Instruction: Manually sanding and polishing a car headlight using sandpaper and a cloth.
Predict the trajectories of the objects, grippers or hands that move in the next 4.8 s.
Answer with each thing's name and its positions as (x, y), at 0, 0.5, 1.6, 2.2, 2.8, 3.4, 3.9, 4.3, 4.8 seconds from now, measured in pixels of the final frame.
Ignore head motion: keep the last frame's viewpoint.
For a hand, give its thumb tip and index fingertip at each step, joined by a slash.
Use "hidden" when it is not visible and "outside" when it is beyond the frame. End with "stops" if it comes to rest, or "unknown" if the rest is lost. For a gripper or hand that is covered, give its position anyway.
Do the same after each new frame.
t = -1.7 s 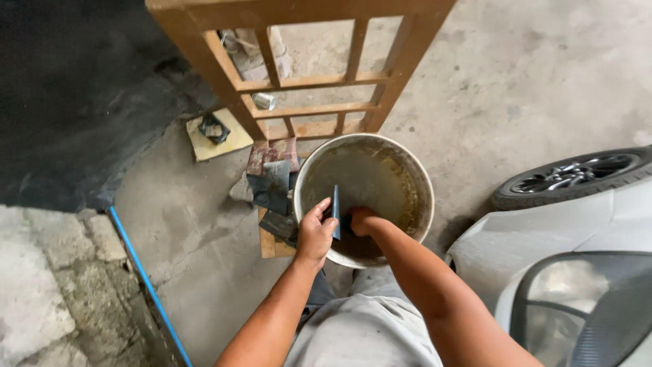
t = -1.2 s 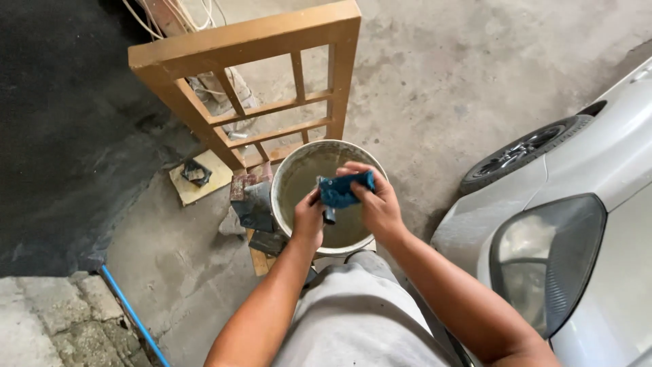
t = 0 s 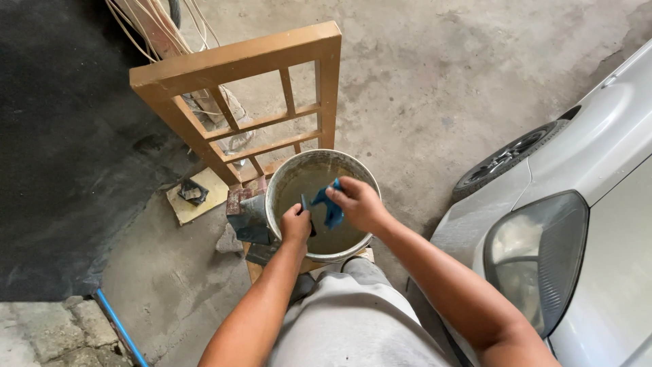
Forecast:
blue cloth: (329, 204) (333, 182) (325, 187) (336, 187) (328, 206) (325, 179) (322, 211) (317, 204) (319, 178)
dark sandpaper block: (307, 214) (324, 196) (321, 216) (309, 206) (300, 206) (320, 199) (308, 218) (299, 206) (314, 201)
left hand: (308, 213)/(312, 210) (331, 198)/(337, 188) (309, 195)/(318, 191) (308, 214)/(311, 200) (297, 212)/(295, 200) (324, 198)/(331, 192) (303, 221)/(302, 211) (296, 208)/(291, 198) (318, 201)/(321, 187)
right hand: (328, 192)/(332, 198) (329, 182)/(332, 179) (336, 180)/(336, 163) (333, 195)/(337, 180) (336, 210)/(334, 207) (318, 180)/(329, 177) (328, 221)/(333, 205) (322, 205)/(321, 194) (318, 178)/(321, 178)

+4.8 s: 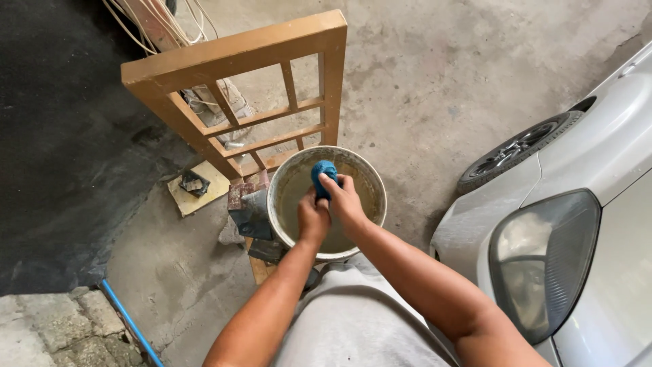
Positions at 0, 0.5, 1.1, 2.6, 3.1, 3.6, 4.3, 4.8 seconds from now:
blue cloth: (324, 176) (329, 183) (336, 181) (319, 187) (333, 203) (327, 207) (310, 204) (338, 211)
dark sandpaper block: (319, 200) (316, 200) (309, 195) (301, 201) (305, 209) (301, 204) (306, 193) (331, 195)
left hand: (323, 200)/(326, 185) (316, 207)/(313, 187) (308, 204)/(306, 186) (300, 211)/(295, 196) (307, 215)/(303, 202) (302, 215)/(298, 200) (311, 213)/(311, 203) (330, 216)/(335, 208)
right hand: (323, 177)/(326, 176) (336, 174)/(332, 175) (333, 169)/(332, 168) (325, 177)/(329, 174) (330, 219)/(332, 217) (340, 213)/(337, 208) (314, 193)/(331, 190) (351, 215)/(355, 200)

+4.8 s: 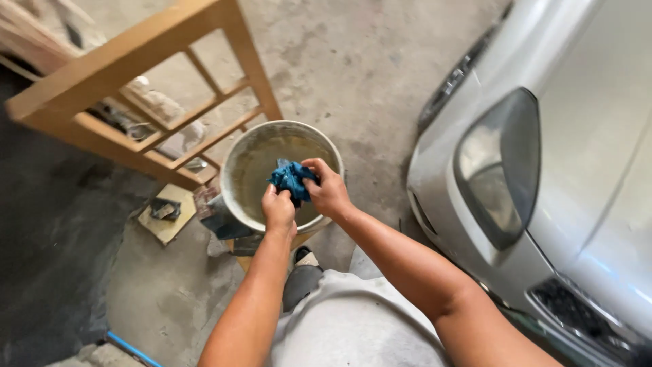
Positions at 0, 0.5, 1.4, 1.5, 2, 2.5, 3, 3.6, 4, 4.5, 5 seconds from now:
blue cloth: (292, 180) (495, 154) (480, 123) (463, 149) (529, 118) (555, 106) (557, 104) (555, 105) (554, 116) stops
dark sandpaper block: (283, 168) (350, 181) (441, 199) (439, 196) (481, 179) (528, 159) (527, 154) (526, 148) (528, 127) (530, 99) (521, 95)
left hand: (290, 189)/(291, 180) (471, 160)/(478, 156) (444, 208)/(435, 194) (444, 205)/(436, 190) (475, 176)/(469, 160) (546, 187)/(529, 163) (549, 180)/(535, 154) (530, 174)/(528, 151) (533, 143)/(529, 121) (540, 126)/(535, 105) (529, 120)/(523, 100)
right hand: (305, 181)/(305, 165) (512, 155)/(514, 141) (479, 135)/(479, 117) (474, 160)/(471, 147) (536, 144)/(543, 123) (569, 119)/(564, 102) (559, 116)/(565, 99) (554, 120)/(559, 101) (555, 120)/(566, 121) (559, 120)/(556, 112) (553, 121)/(554, 106)

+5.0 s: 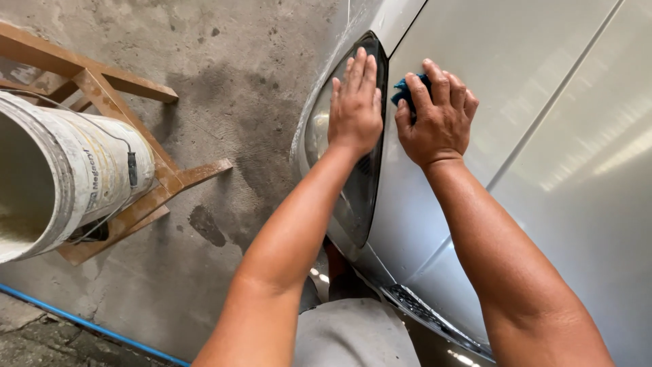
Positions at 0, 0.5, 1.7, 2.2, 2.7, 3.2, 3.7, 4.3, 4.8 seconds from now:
dark sandpaper block: (368, 49) (360, 71) (363, 53) (355, 83) (347, 111) (340, 137) (323, 125) (358, 194) (360, 140)
left hand: (377, 95)/(371, 59) (367, 114)/(366, 81) (389, 100)/(367, 58) (387, 127)/(376, 85) (384, 171)/(369, 133) (371, 176)/(347, 139) (353, 161)/(323, 128) (380, 234)/(363, 196) (390, 214)/(370, 171)

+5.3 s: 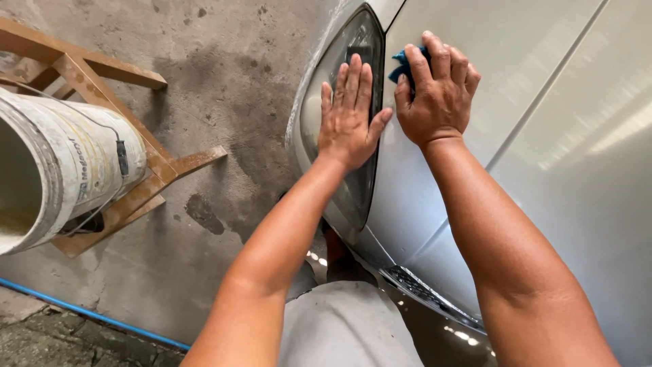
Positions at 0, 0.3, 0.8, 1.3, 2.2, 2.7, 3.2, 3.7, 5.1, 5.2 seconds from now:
blue cloth: (403, 64) (403, 69) (404, 64) (357, 75) (367, 213) (324, 222) (77, 232) outside hidden hidden
dark sandpaper block: (359, 56) (348, 80) (332, 117) (310, 187) (349, 209) (309, 239) (95, 261) outside outside outside
left hand: (389, 111)/(364, 65) (383, 226)/(367, 189) (353, 152)/(342, 123) (308, 200)/(308, 173) (361, 219)/(363, 184) (321, 246)/(315, 201) (94, 262)/(67, 222) outside outside outside
right hand: (406, 85)/(410, 56) (404, 81)/(411, 54) (402, 79)/(410, 49) (314, 113)/(312, 80) (380, 194)/(372, 167) (326, 236)/(327, 179) (78, 253)/(66, 197) outside (81, 184)/(77, 168) (90, 183)/(87, 171)

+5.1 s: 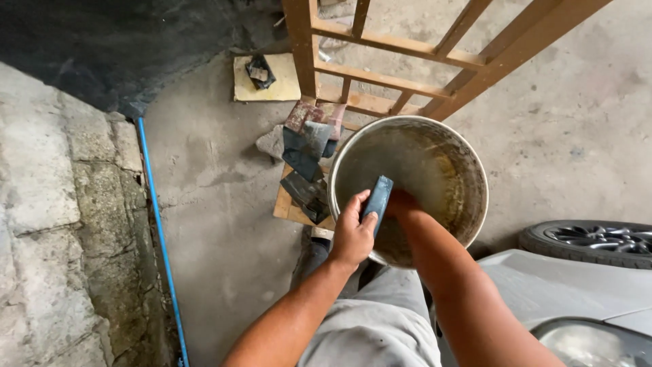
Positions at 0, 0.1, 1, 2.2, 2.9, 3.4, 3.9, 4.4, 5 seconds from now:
blue cloth: hidden hidden (428, 185) (416, 191) (414, 202) (420, 201) (430, 199) (424, 167) (407, 208)
dark sandpaper block: (377, 204) (375, 198) (402, 174) (373, 165) (369, 175) (364, 185) (383, 162) (398, 190) (372, 172)
left hand: (374, 214)/(372, 192) (374, 211)/(371, 189) (405, 179)/(413, 157) (369, 176)/(370, 161) (367, 187)/(367, 168) (363, 195)/(361, 175) (382, 171)/(379, 158) (398, 180)/(406, 159) (370, 182)/(371, 165)
right hand: (370, 202)/(372, 187) (373, 206)/(372, 192) (439, 199)/(447, 180) (421, 200)/(427, 188) (433, 198)/(420, 185) (385, 206)/(384, 193) (467, 208)/(451, 188) (421, 165)/(426, 164) (413, 210)/(419, 197)

